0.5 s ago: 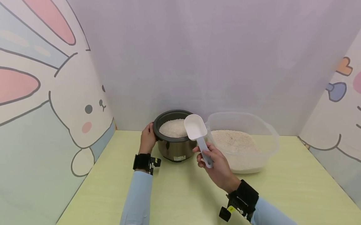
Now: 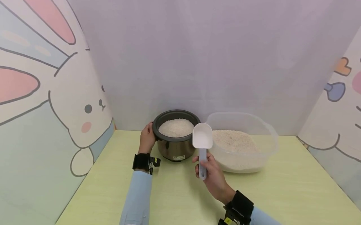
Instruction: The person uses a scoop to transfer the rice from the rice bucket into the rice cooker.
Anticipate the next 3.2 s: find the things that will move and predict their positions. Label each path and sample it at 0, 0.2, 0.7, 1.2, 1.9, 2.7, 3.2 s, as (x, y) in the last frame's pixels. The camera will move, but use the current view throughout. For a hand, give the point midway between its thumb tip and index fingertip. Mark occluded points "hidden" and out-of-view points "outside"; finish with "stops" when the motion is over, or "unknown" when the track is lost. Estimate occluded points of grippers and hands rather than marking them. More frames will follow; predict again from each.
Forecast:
white plastic rice scoop: (202, 146) (203, 152) (200, 161) (200, 168) (198, 166) (202, 168) hidden
right hand: (202, 157) (201, 163) (198, 169) (196, 171) (196, 172) (204, 174) unknown

